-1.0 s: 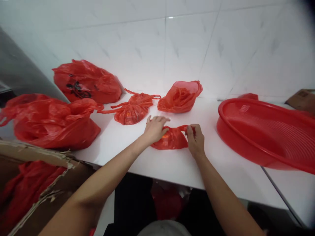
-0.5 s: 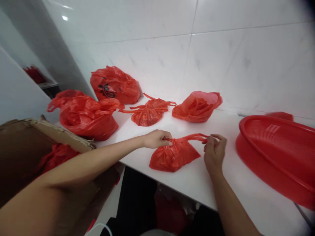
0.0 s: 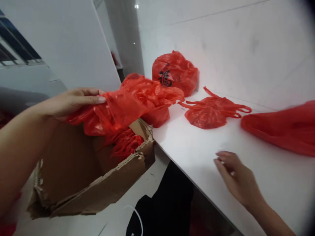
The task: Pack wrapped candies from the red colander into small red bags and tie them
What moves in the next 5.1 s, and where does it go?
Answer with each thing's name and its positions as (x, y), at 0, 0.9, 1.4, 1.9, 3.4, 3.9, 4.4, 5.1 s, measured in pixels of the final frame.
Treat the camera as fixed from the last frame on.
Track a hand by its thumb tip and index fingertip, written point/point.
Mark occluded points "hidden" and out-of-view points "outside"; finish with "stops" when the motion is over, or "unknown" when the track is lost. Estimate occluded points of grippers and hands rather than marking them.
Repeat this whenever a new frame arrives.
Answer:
small tied red bag: (111, 113) (101, 137) (98, 132) hidden hidden hidden hidden hidden
small tied red bag: (220, 108) (220, 108) (220, 108) (220, 108) (220, 108) (220, 108) (220, 108) (212, 112)
left hand: (109, 102)/(111, 102) (100, 132)/(100, 131) (93, 116)/(91, 114) (186, 73)/(191, 69) unknown
right hand: (217, 163)/(218, 157) (157, 144)/(149, 135) (157, 143)/(147, 134) (155, 143)/(146, 133) (157, 143)/(147, 134) (153, 141)/(145, 132) (154, 144)/(147, 132) (154, 141)/(147, 130)

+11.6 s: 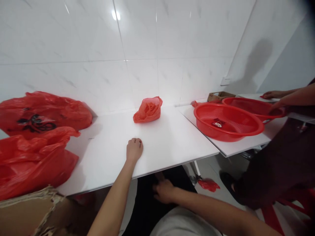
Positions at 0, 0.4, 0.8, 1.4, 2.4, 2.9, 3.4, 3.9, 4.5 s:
open red bag of spare bags: (149, 111) (149, 111) (149, 111) (146, 121) (135, 111) stops
small red plastic bag: hidden hidden hidden hidden (157, 128) (155, 121) (155, 118) (151, 112) (150, 114)
left hand: (141, 143)/(141, 143) (143, 142)/(143, 141) (144, 134)/(145, 133) (141, 128)/(135, 121) (148, 122)/(148, 123) (134, 121)/(134, 122) (155, 127)/(152, 120) (153, 127)/(146, 119) (143, 118)/(142, 118)

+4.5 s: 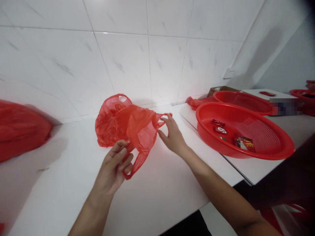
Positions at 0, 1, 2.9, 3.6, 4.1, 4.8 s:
small red plastic bag: (141, 131) (158, 158) (170, 170) (179, 168) (179, 169) (182, 168)
small green wrapped candy: (223, 138) (223, 138) (216, 123) (175, 155) stops
left hand: (127, 148)/(125, 144) (140, 155)/(138, 148) (149, 153)/(145, 143) (154, 159)/(149, 143) stops
right hand: (159, 132)/(159, 122) (169, 164)/(157, 150) (211, 118)/(214, 121) (204, 121)/(207, 114) unknown

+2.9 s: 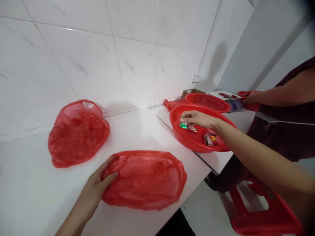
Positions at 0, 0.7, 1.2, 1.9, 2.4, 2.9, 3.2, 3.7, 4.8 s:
small red plastic bag: (144, 180) (153, 176) (153, 177) (155, 175) (155, 176) (153, 179) (154, 175) (153, 176) (148, 174)
small green wrapped candy: (184, 125) (147, 164) (147, 164) (147, 164) (147, 164) (147, 164) (147, 164) (147, 164) (150, 157)
red wrapped candy: hidden hidden hidden hidden (182, 121) (139, 173) stops
red and white wrapped candy: (192, 128) (192, 128) hidden hidden (186, 123) (150, 168) (147, 166) stops
left hand: (118, 167)/(116, 154) (125, 173)/(120, 155) (125, 172)/(120, 155) (126, 173)/(121, 155) (125, 173)/(121, 155) (126, 173)/(121, 154) (127, 174)/(121, 155) (127, 171)/(121, 154) (127, 174)/(120, 154)
right hand: (179, 121)/(183, 123) (177, 123)/(179, 116) unknown

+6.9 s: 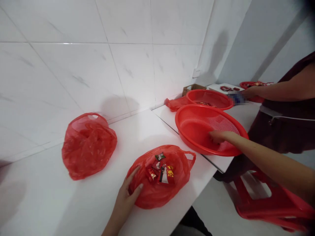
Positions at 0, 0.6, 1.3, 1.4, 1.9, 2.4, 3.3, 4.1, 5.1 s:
small red plastic bag: (159, 177) (158, 175) (144, 186) (146, 184) (124, 188) (126, 202) (118, 229) outside (114, 215)
red, yellow and white candy packet: (167, 174) (167, 174) (167, 174) (167, 174) (141, 177) (144, 188) (141, 205) hidden hidden
dark red wrapped candy: (211, 136) (187, 134) (133, 191) (133, 191) (131, 198) (127, 212) outside hidden hidden
left hand: (142, 181)/(139, 166) (134, 178)/(129, 164) (119, 194)/(108, 176) (118, 198)/(113, 190) (40, 206)/(52, 193) (68, 207)/(74, 197) outside/(85, 227) (99, 203)/(109, 201) (103, 185)/(112, 179)
right hand: (206, 136)/(210, 138) (188, 130)/(187, 132) (175, 166)/(175, 152) (180, 169)/(181, 160) (179, 135)/(179, 137) (162, 144)/(168, 149) (165, 173)/(168, 177) outside/(46, 225) (114, 180)/(111, 185)

